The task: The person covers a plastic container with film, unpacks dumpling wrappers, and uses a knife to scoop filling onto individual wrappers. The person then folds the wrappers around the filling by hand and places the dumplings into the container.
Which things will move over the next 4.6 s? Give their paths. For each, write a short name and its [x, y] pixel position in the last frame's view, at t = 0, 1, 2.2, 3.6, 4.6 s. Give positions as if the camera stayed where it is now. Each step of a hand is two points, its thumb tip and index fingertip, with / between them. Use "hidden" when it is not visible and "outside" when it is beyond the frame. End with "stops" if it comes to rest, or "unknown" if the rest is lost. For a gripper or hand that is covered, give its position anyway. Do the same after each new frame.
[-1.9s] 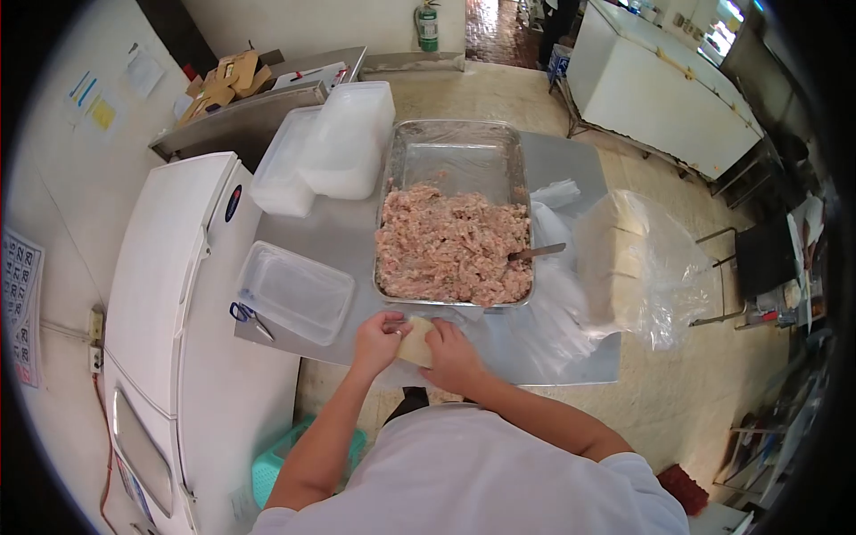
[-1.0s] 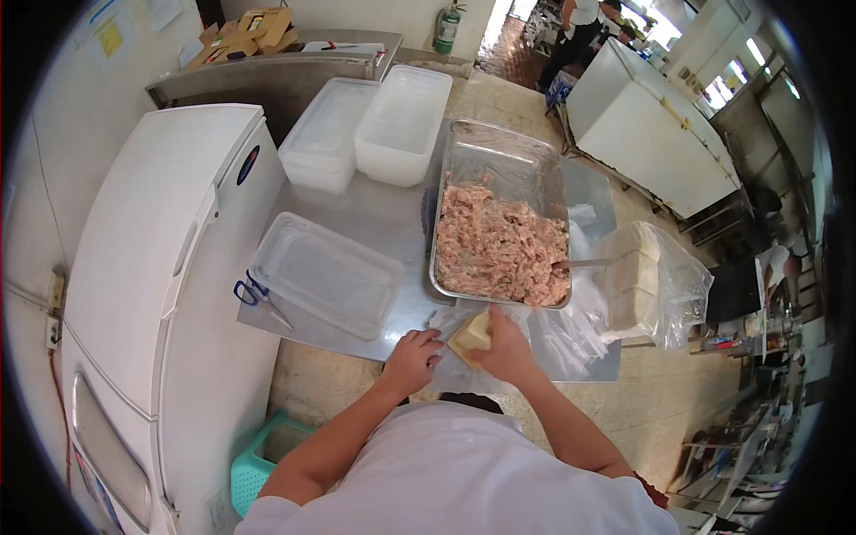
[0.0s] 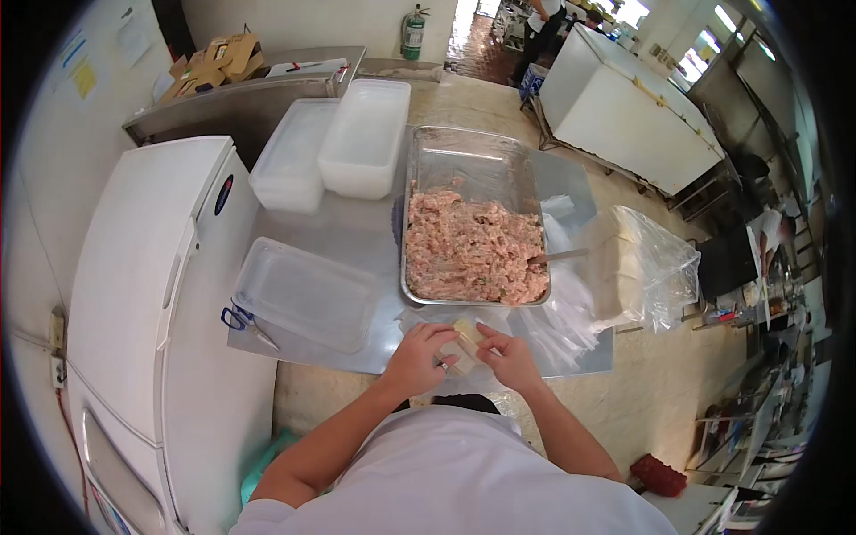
clear plastic wrapper packaging: [455, 364] [494, 351] [461, 361] stops
clear rectangular plastic container: [305, 294] [305, 294] [305, 294] [305, 294] [328, 291]
square dumpling wrapper: hidden hidden [469, 340] [443, 320] [303, 351]
left hand: [454, 360]/[456, 336] [480, 358]/[477, 353] [458, 352]/[463, 349] [429, 307]/[440, 307] [290, 340]/[298, 336]
right hand: [479, 353]/[475, 348] [509, 351]/[505, 344] [487, 361]/[482, 360] [477, 365]/[478, 370] [377, 364]/[371, 361]

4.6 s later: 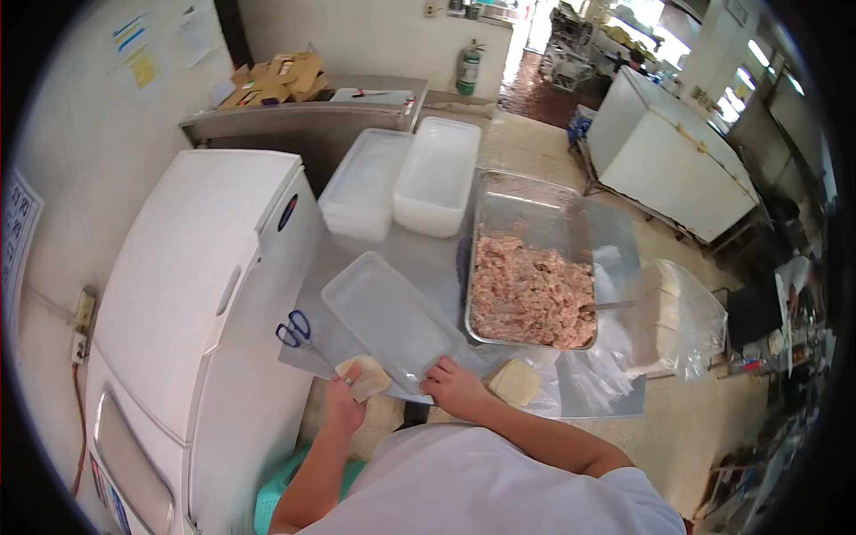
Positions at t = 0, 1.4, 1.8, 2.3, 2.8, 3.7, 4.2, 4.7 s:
metal table knife: [607, 306] [558, 338] [544, 333] [537, 329] [534, 344] [529, 345] [525, 341] [514, 337]
square dumpling wrapper: [364, 376] [476, 368] [465, 370] [465, 352] [478, 321] [451, 332] stops
left hand: [353, 365]/[359, 361] [462, 352]/[482, 351] [450, 356]/[468, 355] [444, 338]/[465, 332] [455, 305]/[483, 301] [430, 317]/[452, 313] stops
right hand: [435, 395]/[429, 392] [563, 354]/[561, 341] [550, 350]/[547, 341] [557, 347]/[545, 333] [562, 369]/[553, 353] [556, 359]/[543, 349] [546, 357]/[538, 346] [539, 354]/[529, 345]

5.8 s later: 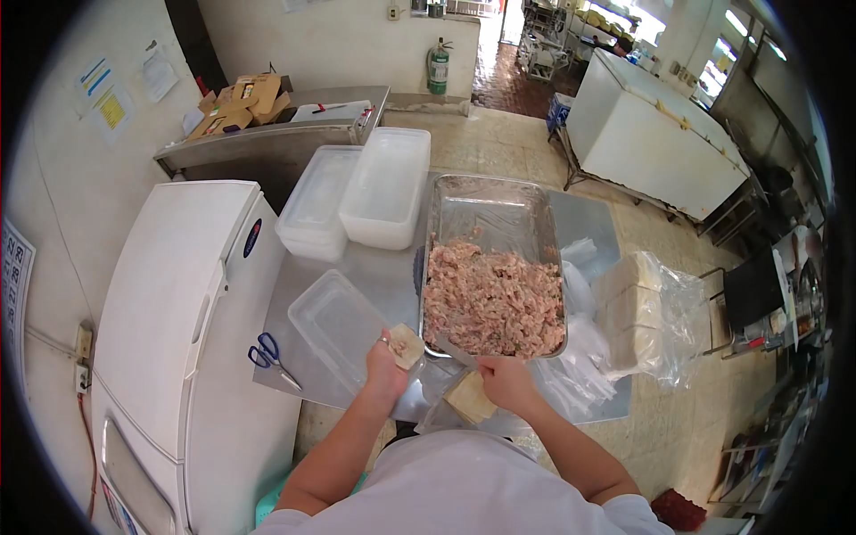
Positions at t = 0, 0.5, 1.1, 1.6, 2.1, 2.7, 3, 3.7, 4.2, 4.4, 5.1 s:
metal table knife: [464, 357] [438, 360] [441, 368] [435, 371] [453, 356] [468, 342] [481, 346] [495, 346] [529, 338] [531, 348] [491, 347]
square dumpling wrapper: [404, 345] [397, 339] [417, 332] [402, 357] [434, 382] [361, 353] [371, 368] [380, 389] stops
square dumpling wrapper: hidden hidden hidden hidden hidden hidden hidden hidden [483, 392] [485, 391] [406, 368]
left hand: [382, 329]/[402, 327] [369, 326]/[401, 319] [376, 318]/[408, 323] [419, 370]/[409, 360] [456, 397]/[448, 390] [379, 348]/[373, 366] [382, 371]/[371, 374] [375, 395]/[366, 386] [477, 413]/[470, 402] [484, 413]/[481, 403] [400, 355]/[408, 351]
right hand: [483, 370]/[474, 357] [475, 388]/[459, 372] [459, 390]/[447, 381] [477, 395]/[463, 383] [452, 391]/[454, 388] [464, 382]/[463, 384] [476, 386]/[474, 386] [489, 387]/[486, 387] [526, 381]/[524, 377] [527, 386]/[525, 383] [511, 370]/[501, 358]

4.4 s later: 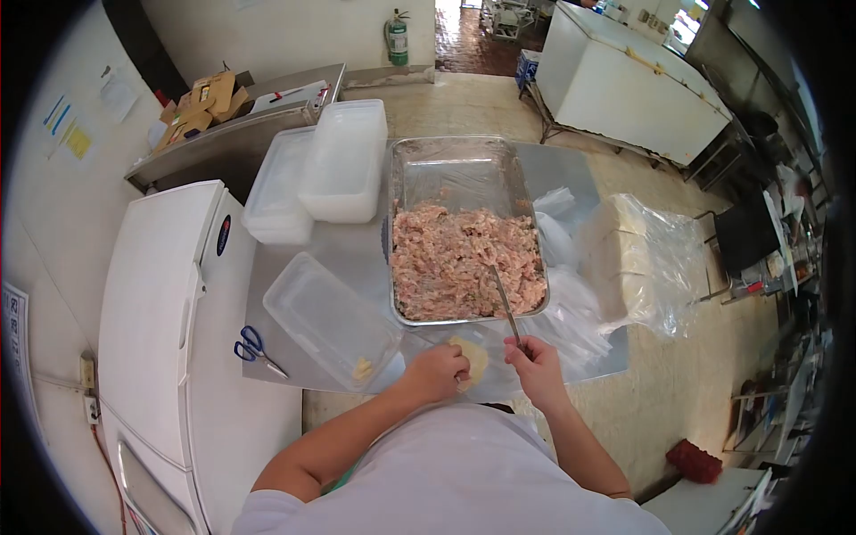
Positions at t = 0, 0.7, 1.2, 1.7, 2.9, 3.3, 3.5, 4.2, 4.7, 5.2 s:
metal table knife: [507, 306] [463, 310] [447, 318] [433, 316] [427, 326] [415, 332] [417, 336] [428, 316] [426, 318] [434, 325]
square dumpling wrapper: [465, 357] [377, 341] [368, 344] [391, 327] [401, 301] [385, 308] [386, 317] [422, 361] [343, 334] [347, 353]
left hand: [467, 380]/[463, 370] [370, 328]/[380, 323] [350, 332]/[369, 326] [367, 315]/[390, 306] [368, 279]/[404, 277] [404, 328]/[402, 317] [405, 329]/[398, 311] [446, 368]/[439, 362] [355, 326]/[357, 342] [349, 364]/[341, 362]
right hand: [507, 348]/[506, 344] [486, 332]/[475, 321] [473, 334]/[464, 319] [466, 342]/[450, 324] [455, 356]/[443, 336] [450, 360]/[434, 344] [460, 362]/[441, 348] [439, 357]/[437, 357] [432, 360]/[431, 356] [444, 365]/[440, 361]

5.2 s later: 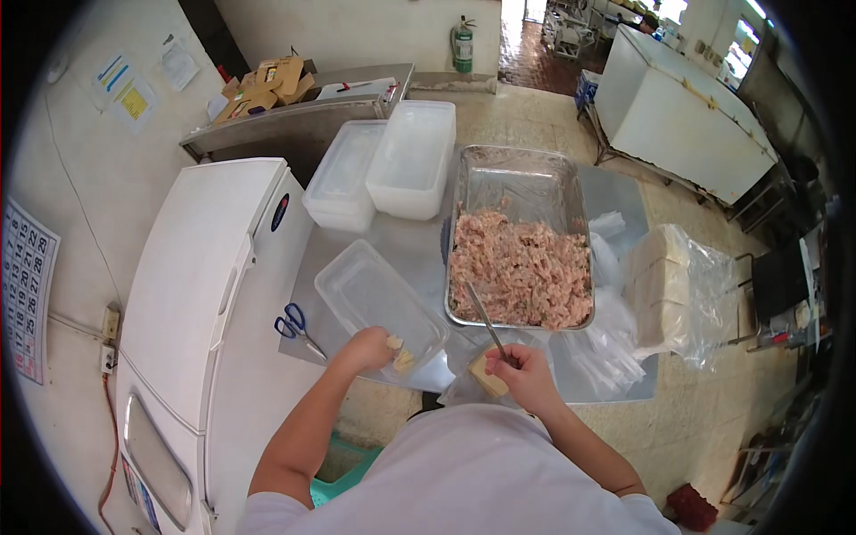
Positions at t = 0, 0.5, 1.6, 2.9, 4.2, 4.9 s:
metal table knife: [488, 325] [498, 323] [534, 340] [492, 320] [492, 327] [503, 323]
square dumpling wrapper: hidden hidden [503, 363] [423, 336] [463, 306] [471, 307]
left hand: [393, 354]/[384, 351] [391, 355]/[381, 347] [497, 364]/[500, 364] [401, 320]/[427, 317] [434, 290]/[464, 284] [443, 298]/[464, 287]
right hand: [492, 365]/[488, 360] [502, 365]/[498, 361] [530, 374]/[519, 379] [522, 332]/[514, 324] [525, 364]/[513, 341] [525, 364]/[519, 338]

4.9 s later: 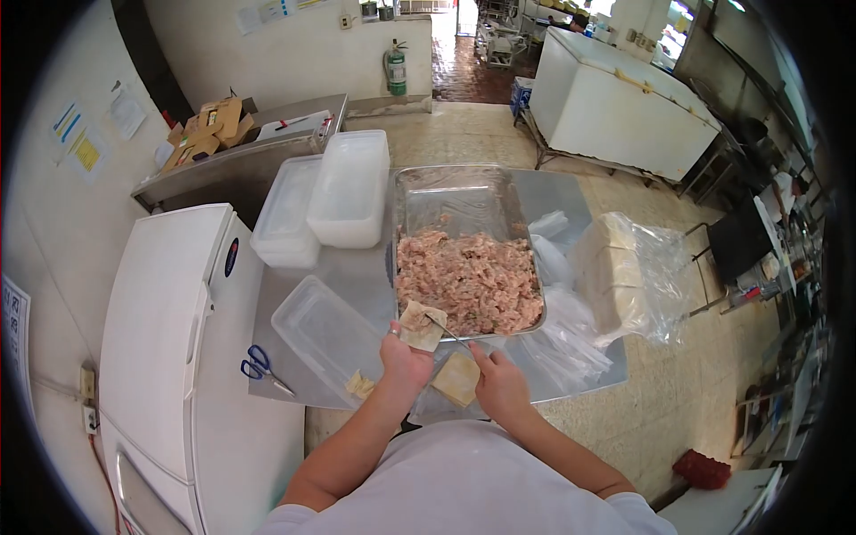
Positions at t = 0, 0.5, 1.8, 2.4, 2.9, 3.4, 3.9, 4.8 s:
metal table knife: [453, 336] [483, 350] [455, 325] [456, 330] [477, 326] [441, 320] [439, 332] [452, 335]
square dumpling wrapper: [421, 325] [417, 323] [421, 305] [427, 297] [413, 318] [432, 363] [324, 345] [344, 377]
left hand: [393, 321]/[411, 307] [388, 319]/[409, 305] [392, 292]/[423, 288] [425, 323]/[422, 315] [441, 328]/[426, 323] [460, 366]/[454, 369] [344, 339]/[335, 355] [341, 373]/[333, 369]
right hand: [483, 371]/[472, 347] [500, 381]/[492, 375] [492, 356]/[476, 335] [470, 357]/[460, 337] [509, 353]/[505, 334] [452, 358]/[449, 358] [443, 364]/[445, 370] [460, 367]/[458, 369]

